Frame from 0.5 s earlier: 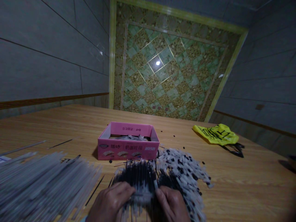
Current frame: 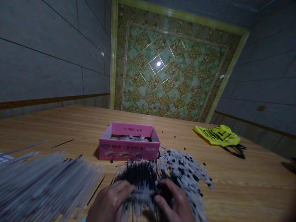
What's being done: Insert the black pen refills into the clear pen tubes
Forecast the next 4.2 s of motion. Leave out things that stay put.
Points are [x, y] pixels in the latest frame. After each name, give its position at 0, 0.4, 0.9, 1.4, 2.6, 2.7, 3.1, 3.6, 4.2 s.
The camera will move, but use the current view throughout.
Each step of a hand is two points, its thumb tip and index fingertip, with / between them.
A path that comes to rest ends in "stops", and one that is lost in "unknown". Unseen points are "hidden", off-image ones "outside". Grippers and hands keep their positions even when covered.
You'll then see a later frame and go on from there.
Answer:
clear pen tube with black refill: [135, 193] [135, 193] [135, 193] [135, 193] [124, 181] [124, 180] [128, 182] [124, 181] [124, 183]
small translucent pen tip: hidden hidden hidden hidden [153, 187] [153, 185] [155, 184] [148, 192] [148, 194]
left hand: [123, 199]/[139, 193] [123, 198]/[139, 194] [122, 199]/[138, 194] [123, 199]/[138, 195] [127, 178]/[127, 176] [127, 178]/[128, 176] [131, 183]/[131, 183] [129, 180]/[128, 176] [130, 182]/[126, 177]
right hand: [158, 193]/[158, 195] [158, 194]/[158, 198] [158, 195]/[158, 200] [158, 194]/[157, 198] [157, 191]/[156, 190] [156, 189]/[155, 188] [157, 190]/[156, 185] [151, 200]/[149, 191] [151, 203]/[148, 186]

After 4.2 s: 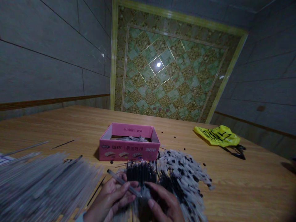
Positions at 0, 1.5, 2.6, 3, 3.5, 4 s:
clear pen tube with black refill: [124, 183] [128, 189] [129, 186] [143, 175] [141, 178] [143, 137]
small translucent pen tip: [148, 195] [149, 200] [149, 197] [159, 187] [158, 184] [153, 137]
left hand: [130, 182]/[126, 177] [134, 186]/[126, 189] [134, 185]/[130, 186] [95, 177]/[93, 180] [94, 180]/[94, 182] [112, 163]/[110, 171]
right hand: [150, 203]/[148, 187] [148, 204]/[149, 201] [151, 199]/[153, 199] [158, 187]/[160, 187] [159, 186]/[160, 184] [155, 136]/[154, 136]

